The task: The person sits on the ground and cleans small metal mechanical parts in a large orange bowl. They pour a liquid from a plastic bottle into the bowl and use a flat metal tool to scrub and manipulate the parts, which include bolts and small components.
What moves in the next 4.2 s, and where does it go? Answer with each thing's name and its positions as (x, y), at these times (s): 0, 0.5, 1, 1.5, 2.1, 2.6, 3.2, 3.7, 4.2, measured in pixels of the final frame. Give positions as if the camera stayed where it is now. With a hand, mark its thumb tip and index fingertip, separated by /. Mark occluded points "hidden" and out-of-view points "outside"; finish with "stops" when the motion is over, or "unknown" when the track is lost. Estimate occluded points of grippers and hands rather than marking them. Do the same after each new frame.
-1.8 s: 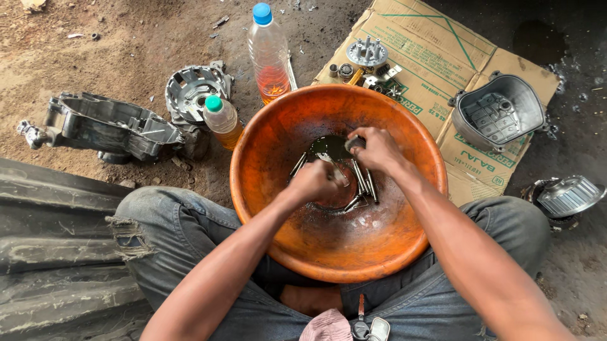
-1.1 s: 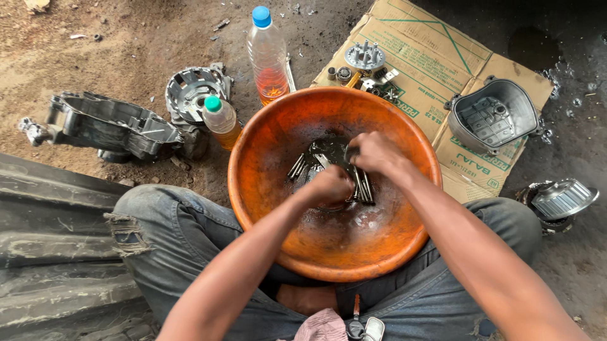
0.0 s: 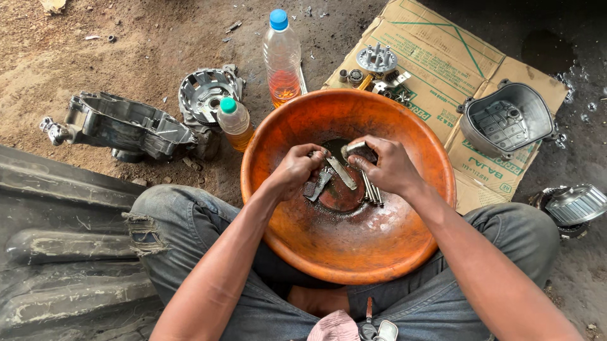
stubby brush with metal ferrule: (358, 152) (348, 167) (345, 164) (349, 164) (342, 173) (362, 153) (348, 165) (356, 174) hidden
small metal bolt-like part: (316, 155) (327, 168) (325, 167) (333, 161) (328, 168) (322, 159) (327, 166) (330, 165) (329, 158)
left hand: (324, 150)/(328, 158) (335, 169)/(335, 172) (317, 172)/(330, 171) (322, 174)/(329, 169) (327, 168)/(334, 169) (314, 167)/(330, 160) (324, 171)/(332, 167) (334, 169)/(334, 163) (332, 157)/(338, 156)
right hand: (352, 162)/(350, 151) (344, 173)/(338, 163) (340, 173)/(335, 160) (339, 172)/(339, 169) (339, 175)/(337, 167) (351, 158)/(349, 154) (340, 173)/(340, 168) (344, 166)/(343, 167) (350, 179)/(356, 175)

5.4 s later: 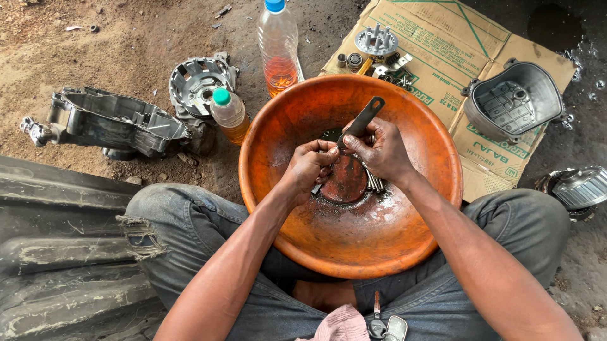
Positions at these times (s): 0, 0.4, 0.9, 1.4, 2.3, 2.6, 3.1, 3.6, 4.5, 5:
flat metal blade: (361, 121) (358, 126) (355, 131) (361, 129) (363, 129) stops

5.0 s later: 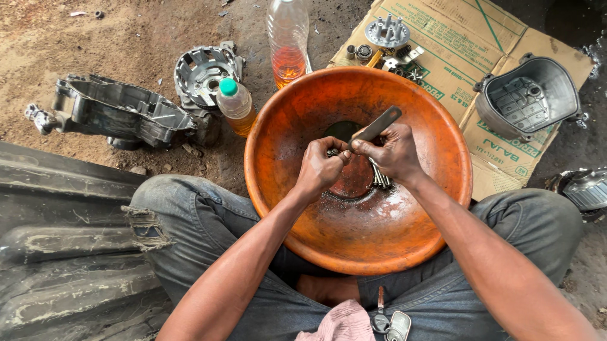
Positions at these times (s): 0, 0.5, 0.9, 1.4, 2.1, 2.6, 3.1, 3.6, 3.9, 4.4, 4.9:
flat metal blade: (374, 127) (371, 144) (360, 142) (362, 140) (351, 141) (347, 140) (346, 140) (343, 146) (349, 149) (348, 140) (353, 147)
left hand: (349, 152)/(346, 153) (348, 148)/(347, 149) (342, 151)/(343, 148) (341, 145)/(343, 146) (337, 145)/(338, 144) (333, 145)/(337, 147) (325, 144)/(335, 146) (333, 144)/(341, 153) stops
right hand: (354, 143)/(354, 140) (355, 145)/(351, 140) (353, 147)/(346, 136) (358, 143)/(357, 135) (360, 147)/(356, 144) (355, 152)/(353, 146) (358, 151)/(354, 149) (364, 154)/(354, 149) (369, 151)/(350, 146) (364, 148)/(353, 141) (376, 148)/(356, 143)

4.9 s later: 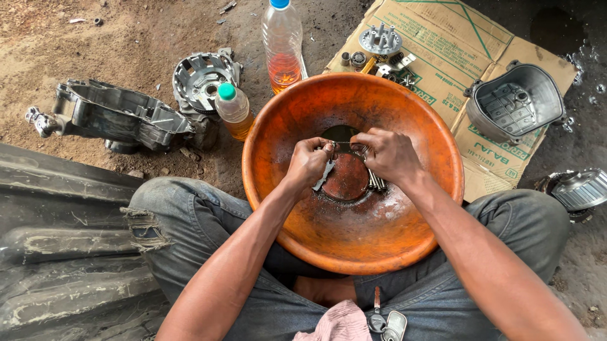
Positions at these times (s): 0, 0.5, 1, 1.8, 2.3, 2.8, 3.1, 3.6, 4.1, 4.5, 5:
flat metal blade: (349, 147) (349, 147) (349, 147) (351, 146) (351, 146) (349, 150) (347, 151) (351, 150) (352, 147) (349, 145) (360, 122)

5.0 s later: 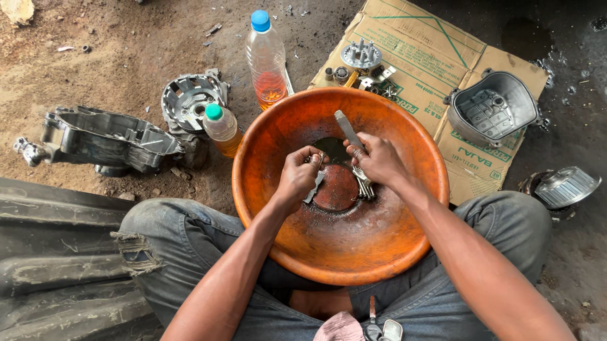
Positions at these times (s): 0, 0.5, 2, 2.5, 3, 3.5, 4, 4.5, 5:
flat metal blade: (350, 134) (329, 150) (336, 162) (334, 165) (333, 165) (345, 150) (334, 181) stops
stubby brush with metal ferrule: (360, 172) (360, 172) (360, 172) (360, 172) (360, 172) (360, 172) (364, 170) (361, 155) (326, 152)
small metal bolt-like part: (318, 158) (318, 160) (320, 170) (322, 170) (322, 171) (316, 165) (309, 158) stops
left hand: (321, 153)/(326, 159) (322, 157)/(323, 161) (318, 173)/(326, 166) (318, 173)/(325, 166) (318, 173)/(325, 167) (310, 167)/(315, 162) (309, 156)/(311, 152) (305, 157)/(307, 154) (304, 159)/(309, 152)
right hand: (353, 152)/(348, 147) (336, 156)/(334, 167) (353, 157)/(333, 159) (355, 159)/(336, 160) (352, 157)/(334, 159) (368, 146)/(353, 143) (362, 185)/(354, 157) (361, 169)/(360, 156) (336, 152)/(337, 151)

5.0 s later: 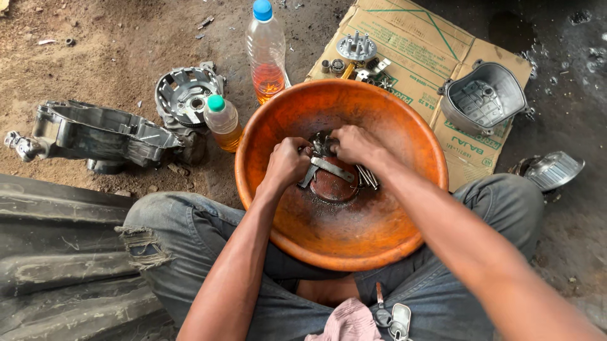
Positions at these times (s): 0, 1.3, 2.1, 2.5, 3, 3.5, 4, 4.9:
flat metal blade: (332, 169) (332, 169) (332, 169) (332, 169) (332, 169) (333, 171) (335, 174) (353, 144)
stubby brush with metal ferrule: (325, 145) (354, 153) (354, 152) (352, 155) (353, 157) (349, 174) (366, 199) (366, 199)
small metal bolt-like part: (309, 150) (323, 157) (328, 161) (330, 163) (331, 166) (336, 173) (313, 152) (314, 157)
left hand: (304, 152)/(308, 146) (322, 159)/(327, 155) (323, 168)/(332, 157) (327, 173)/(333, 159) (324, 171)/(331, 160) (329, 181)/(338, 165) (323, 150)/(325, 150) (325, 155)/(326, 154)
right hand: (334, 145)/(334, 145) (351, 159)/(351, 150) (345, 159)/(346, 155) (341, 160)/(343, 152) (346, 160)/(339, 156) (347, 161)/(340, 162) (359, 183)/(357, 184) (359, 140)/(356, 135)

